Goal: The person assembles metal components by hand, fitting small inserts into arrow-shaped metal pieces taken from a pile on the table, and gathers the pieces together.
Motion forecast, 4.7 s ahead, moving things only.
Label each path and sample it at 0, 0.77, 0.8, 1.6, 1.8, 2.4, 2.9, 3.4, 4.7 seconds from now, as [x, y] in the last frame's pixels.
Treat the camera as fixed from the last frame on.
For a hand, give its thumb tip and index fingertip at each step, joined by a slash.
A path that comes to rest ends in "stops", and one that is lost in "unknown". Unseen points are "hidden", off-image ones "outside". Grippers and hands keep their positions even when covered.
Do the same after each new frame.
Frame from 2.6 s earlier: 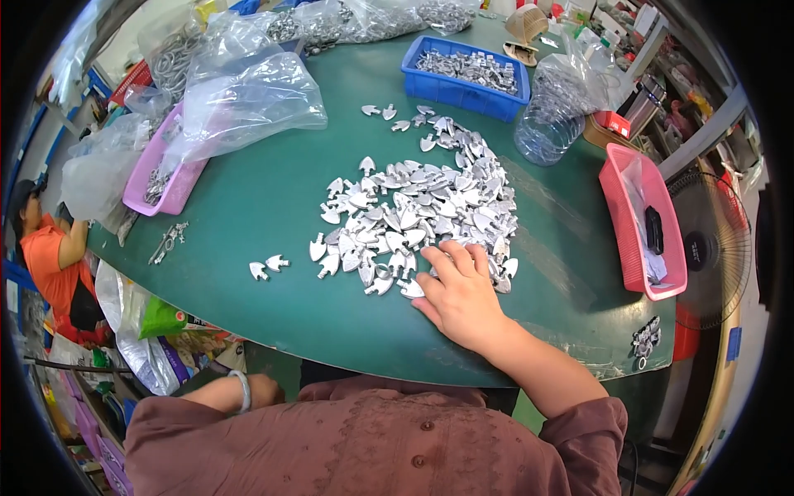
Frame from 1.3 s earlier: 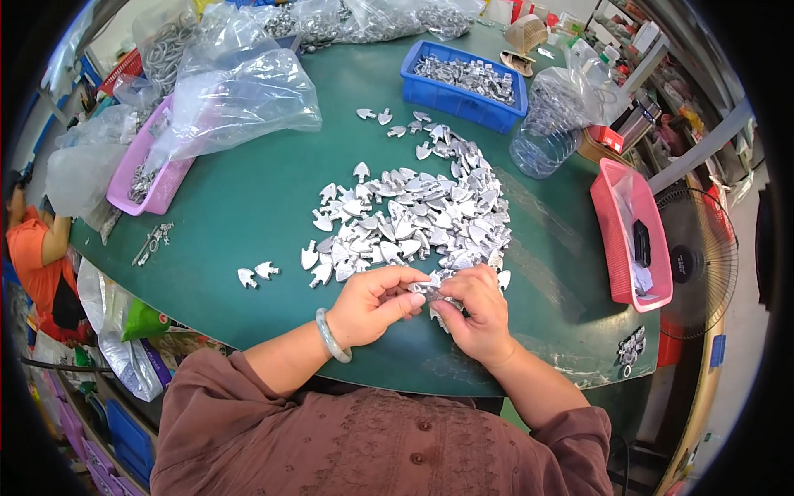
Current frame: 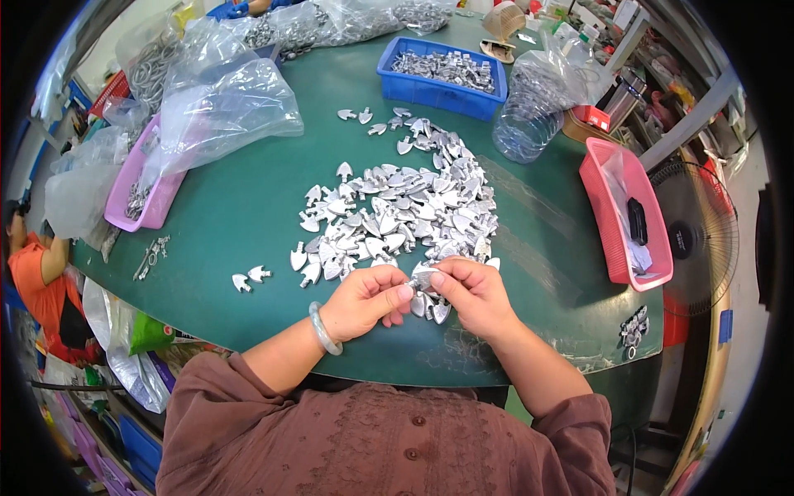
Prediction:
bunch of arrow-shaped metal pieces: [422, 278] [418, 287] [418, 288] [398, 282] [390, 281] [391, 281] [386, 294] [390, 298] [382, 295]
left hand: [407, 288]/[412, 296] [397, 279]/[404, 295] [396, 279]/[402, 296] [385, 271]/[401, 274] [377, 265]/[401, 271] [382, 278]/[411, 265] [400, 302]/[411, 276] [417, 313]/[416, 291] [388, 287]/[396, 286]
right hand: [435, 277]/[426, 279] [437, 289]/[427, 279] [437, 290]/[427, 280] [425, 321]/[427, 295] [428, 318]/[427, 298] [428, 317]/[428, 306] [440, 309]/[442, 303] [424, 316]/[432, 309] [439, 307]/[437, 291]

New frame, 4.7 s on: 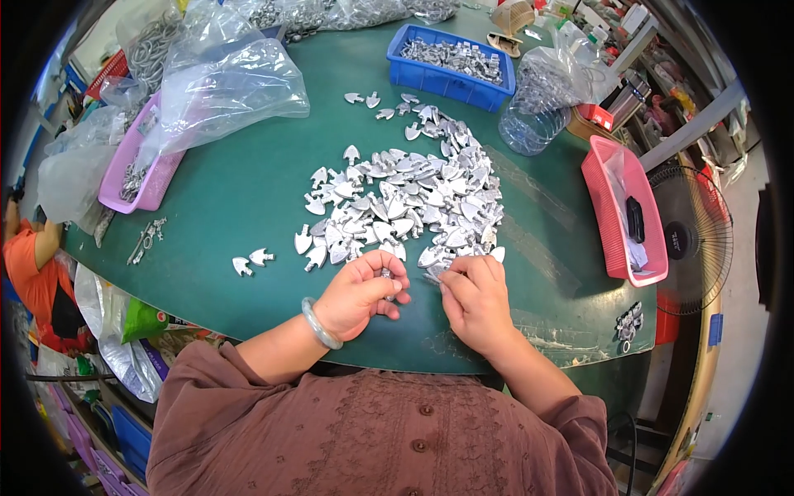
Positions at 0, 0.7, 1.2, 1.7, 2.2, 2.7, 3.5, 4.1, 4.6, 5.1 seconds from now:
bunch of arrow-shaped metal pieces: [388, 280] [403, 289] [389, 293] [392, 301] [388, 298] [375, 300] [381, 306] [387, 309] [385, 299] [383, 301]
left hand: [395, 272]/[403, 271] [399, 277]/[412, 278] [393, 274]/[405, 276] [400, 279]/[414, 278] [388, 272]/[411, 282] [388, 277]/[400, 271] [395, 281]/[403, 282] [398, 283]/[412, 286] [389, 275]/[402, 283] [382, 276]/[401, 281]
right hand: [445, 293]/[444, 277] [445, 277]/[444, 252] [437, 277]/[432, 251] [416, 291]/[414, 280] [441, 266]/[438, 255] [433, 274]/[432, 254] [429, 288]/[419, 265] [429, 284]/[418, 268] [460, 266]/[452, 253] [447, 282]/[448, 269]

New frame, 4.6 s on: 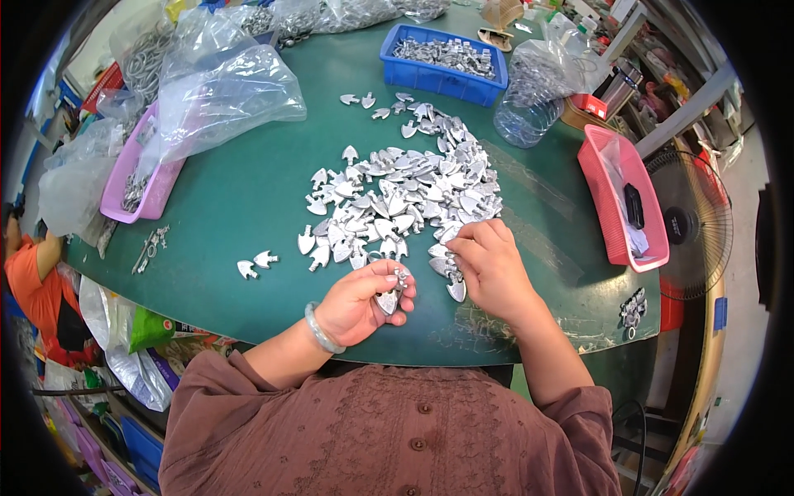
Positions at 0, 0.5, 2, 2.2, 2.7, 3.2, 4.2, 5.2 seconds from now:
left hand: [393, 271]/[406, 279] [385, 272]/[404, 276] [407, 284]/[419, 286] [399, 281]/[405, 285] [408, 271]/[418, 273] [410, 280]/[418, 281] [399, 277]/[412, 268] [397, 272]/[418, 257]
right hand: [462, 259]/[454, 246] [450, 276]/[450, 263] [460, 255]/[453, 238] [458, 249]/[450, 231] [450, 262]/[443, 254] [462, 253]/[450, 244] [450, 269]/[449, 260] [454, 245]/[449, 230]

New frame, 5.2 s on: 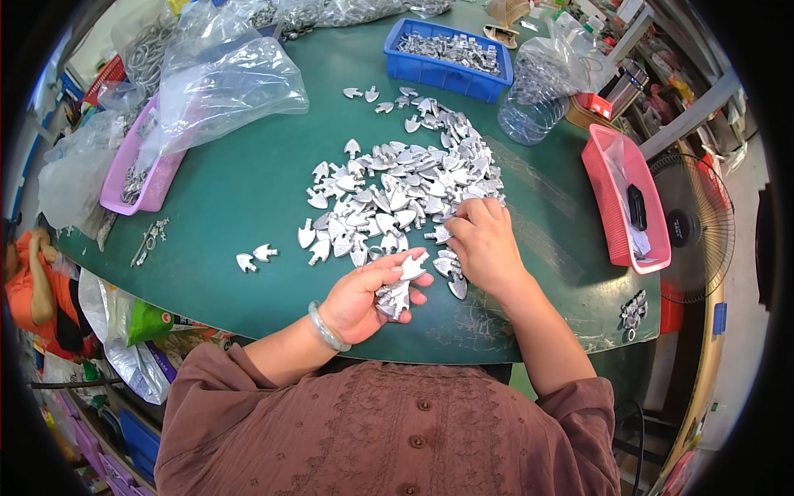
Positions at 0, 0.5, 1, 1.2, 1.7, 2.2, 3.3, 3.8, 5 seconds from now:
bunch of arrow-shaped metal pieces: [395, 296] [393, 292] [388, 296] [396, 292] [397, 291] [391, 288] [396, 308] [363, 318] [250, 264]
left hand: [398, 267]/[420, 253] [388, 259]/[416, 257] [404, 273]/[412, 258] [413, 255]/[418, 249] [407, 250]/[418, 254] [396, 262]/[414, 258] [405, 272]/[423, 282] [366, 283]/[376, 289] [253, 273]/[255, 258]
right hand: [455, 242]/[451, 226] [457, 237]/[449, 227] [449, 244]/[450, 236] [437, 256]/[442, 248] [438, 273]/[430, 263] [455, 270]/[447, 254] [449, 285]/[441, 281] [417, 273]/[409, 260] [296, 245]/[295, 242]

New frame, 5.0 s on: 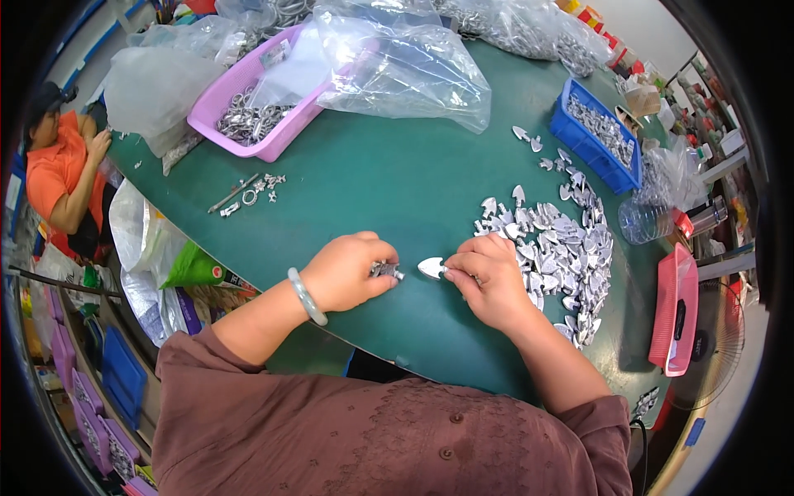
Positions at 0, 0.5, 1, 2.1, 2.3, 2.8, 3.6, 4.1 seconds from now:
clear plastic bag: [397, 72] [397, 72] [397, 72] [397, 72] [435, 48] [367, 76] [369, 119] [377, 112]
bunch of arrow-shaped metal pieces: [385, 269] [384, 286] [396, 307] [309, 235] [303, 241] [202, 124] [244, 117] [348, 109]
arrow-shaped metal piece: [433, 267] [448, 278] [425, 294] hidden hidden hidden hidden hidden
left hand: [387, 280]/[392, 265] [394, 251]/[419, 264] [419, 284]/[431, 281] [307, 218]/[315, 213] [300, 225]/[308, 219] [199, 106]/[207, 104] [244, 92]/[247, 96] [369, 87]/[370, 91]
right hand: [452, 272]/[453, 269] [467, 281]/[468, 272] [446, 289]/[437, 276] [393, 105]/[393, 71] [422, 90]/[421, 65] [507, 163]/[509, 153] [485, 151]/[480, 144] [477, 159]/[470, 145]

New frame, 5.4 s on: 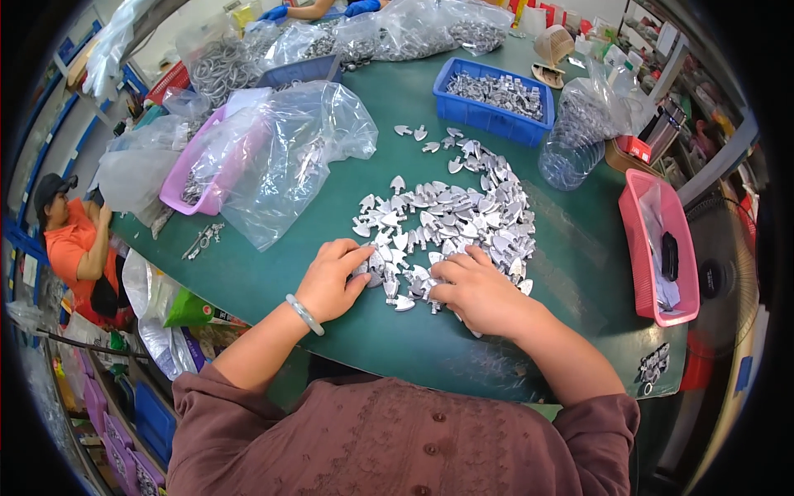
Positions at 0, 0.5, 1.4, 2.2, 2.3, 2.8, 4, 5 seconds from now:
arrow-shaped metal piece: hidden hidden [397, 275] [404, 269] [403, 269] [382, 256] [380, 267] [306, 285]
left hand: [363, 277]/[369, 251] [365, 282]/[374, 269] [395, 280]/[404, 268] [389, 254]/[414, 247] [388, 255]/[415, 247] [374, 242]/[396, 235] [382, 244]/[396, 242] [322, 286]/[320, 282]
right hand: [456, 299]/[441, 296] [442, 309]/[439, 289] [431, 285]/[430, 281] [440, 278]/[438, 256] [440, 278]/[439, 256] [428, 284]/[432, 275] [420, 305]/[418, 285] [410, 320]/[416, 302]

